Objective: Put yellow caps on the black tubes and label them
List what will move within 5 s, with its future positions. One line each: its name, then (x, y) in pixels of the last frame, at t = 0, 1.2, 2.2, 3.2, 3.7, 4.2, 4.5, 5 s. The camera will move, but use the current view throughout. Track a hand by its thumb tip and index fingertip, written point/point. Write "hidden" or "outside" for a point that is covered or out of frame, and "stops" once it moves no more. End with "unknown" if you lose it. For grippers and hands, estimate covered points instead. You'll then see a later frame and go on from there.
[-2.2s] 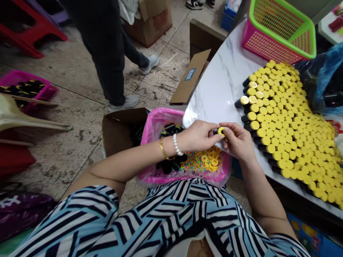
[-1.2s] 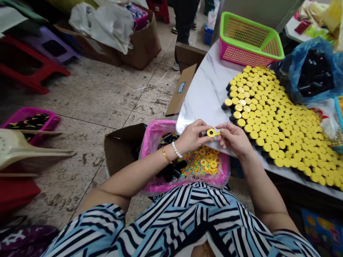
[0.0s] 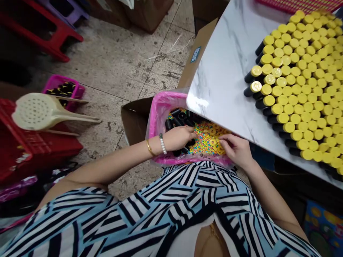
black tube: hidden (203, 146) (207, 141) (219, 112) (222, 116) stops
yellow cap: hidden (220, 146) (214, 142) (225, 109) (227, 115) (227, 114) (227, 119) (230, 114)
left hand: (194, 141)/(197, 139) (203, 153)/(212, 146) (212, 150)/(216, 138) (223, 118)/(223, 113) (233, 108)/(228, 113) (229, 123)/(234, 113) (224, 123)/(224, 119) (226, 123)/(236, 109)
right hand: (223, 142)/(220, 140) (218, 148)/(215, 147) (214, 141)/(216, 133) (221, 107)/(228, 108) (231, 110)/(231, 112) (231, 113)/(232, 111) (224, 123)/(225, 115) (242, 106)/(236, 108)

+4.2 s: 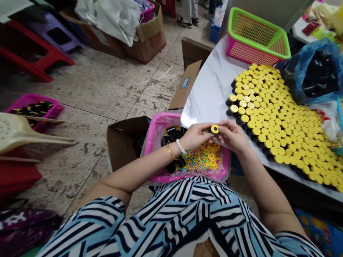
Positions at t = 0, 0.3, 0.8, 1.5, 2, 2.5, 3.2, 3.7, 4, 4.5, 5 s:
black tube: (210, 131) (210, 134) (211, 132) (212, 132) (216, 133) (228, 126) (233, 116) (232, 119) stops
yellow cap: (215, 129) (216, 133) (217, 129) (216, 130) (219, 131) (231, 123) (235, 112) (237, 116) stops
left hand: (217, 136)/(220, 128) (213, 137)/(213, 134) (215, 137)/(222, 126) (215, 135)/(221, 129) (213, 133)/(215, 131) (220, 135)/(223, 123) (233, 106)/(230, 108) (225, 83)/(221, 82) (256, 92)/(250, 77) (237, 96)/(236, 94) (188, 162)/(189, 162)
right hand: (218, 128)/(219, 127) (213, 136)/(214, 130) (226, 123)/(222, 124) (216, 126)/(220, 125) (216, 133)/(217, 127) (226, 123)/(234, 117) (231, 117)/(236, 114) (220, 125)/(220, 125) (219, 124)/(219, 124) (223, 130)/(222, 128) (213, 153)/(212, 152)

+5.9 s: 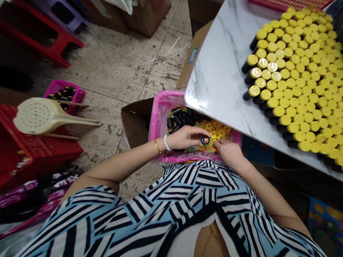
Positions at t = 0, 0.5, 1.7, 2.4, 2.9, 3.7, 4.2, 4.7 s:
black tube: (204, 139) (215, 106) (221, 101) (217, 102) (213, 94) (212, 102) (215, 104) (215, 105)
left hand: (202, 143)/(210, 137) (213, 113)/(220, 105) (221, 106)/(222, 99) (218, 105)/(221, 99) (224, 99)/(223, 100) (224, 109)/(225, 107) (223, 109)/(229, 103) (220, 110)/(227, 105)

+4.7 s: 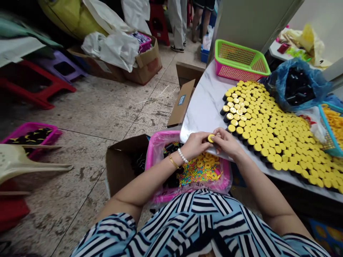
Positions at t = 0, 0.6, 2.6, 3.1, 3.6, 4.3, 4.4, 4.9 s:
black tube: (207, 140) (212, 127) (224, 125) stops
yellow cap: (211, 138) (216, 125) (228, 122) stops
yellow cap: hidden hidden (203, 168) (206, 170) (210, 173) (211, 169) stops
left hand: (211, 144)/(216, 139) (218, 132)/(215, 127) unknown
right hand: (211, 136)/(214, 135) (219, 144)/(219, 137) (205, 171)/(199, 165) unknown

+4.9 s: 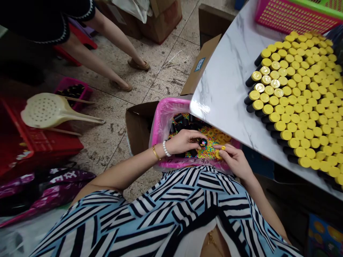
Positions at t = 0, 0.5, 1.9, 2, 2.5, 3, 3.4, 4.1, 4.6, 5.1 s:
black tube: (202, 142) (201, 143) (203, 143) (206, 143) (221, 115) (219, 115) (218, 117) (219, 117) (219, 118) (220, 115)
yellow cap: (219, 150) (220, 153) (220, 153) (222, 154) (229, 116) (227, 115) (225, 116) (225, 115) (223, 117) (225, 115)
left hand: (201, 147)/(207, 140) (199, 145)/(206, 140) (203, 148)/(207, 141) (205, 149)/(210, 140) (217, 118)/(225, 112) (220, 116)/(222, 118) (222, 118)/(226, 107) (221, 120)/(225, 117) (223, 121)/(218, 117) (219, 123)/(219, 118)
right hand: (220, 151)/(214, 149) (218, 150)/(218, 149) (219, 151)/(219, 149) (221, 151)/(220, 148) (226, 110)/(226, 108) (220, 109)/(224, 111) (221, 108)/(225, 110) (217, 111)/(227, 113) (218, 114)/(226, 116) (217, 114)/(221, 116)

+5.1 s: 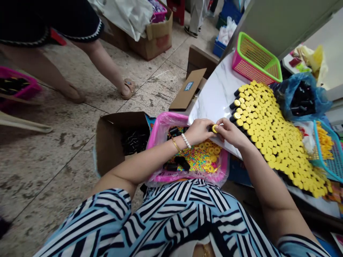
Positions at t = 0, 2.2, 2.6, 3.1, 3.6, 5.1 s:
black tube: (210, 128) (222, 107) (224, 110) stops
yellow cap: (215, 128) (227, 105) stops
black tube: hidden hidden hidden hidden (194, 151) (210, 150)
yellow cap: hidden hidden (209, 154) (210, 158) (211, 162) (218, 155)
left hand: (213, 134)/(214, 130) (231, 109)/(230, 106) (206, 133)/(206, 133) (189, 147)/(193, 143) (191, 147)/(198, 141) (207, 154)/(214, 149)

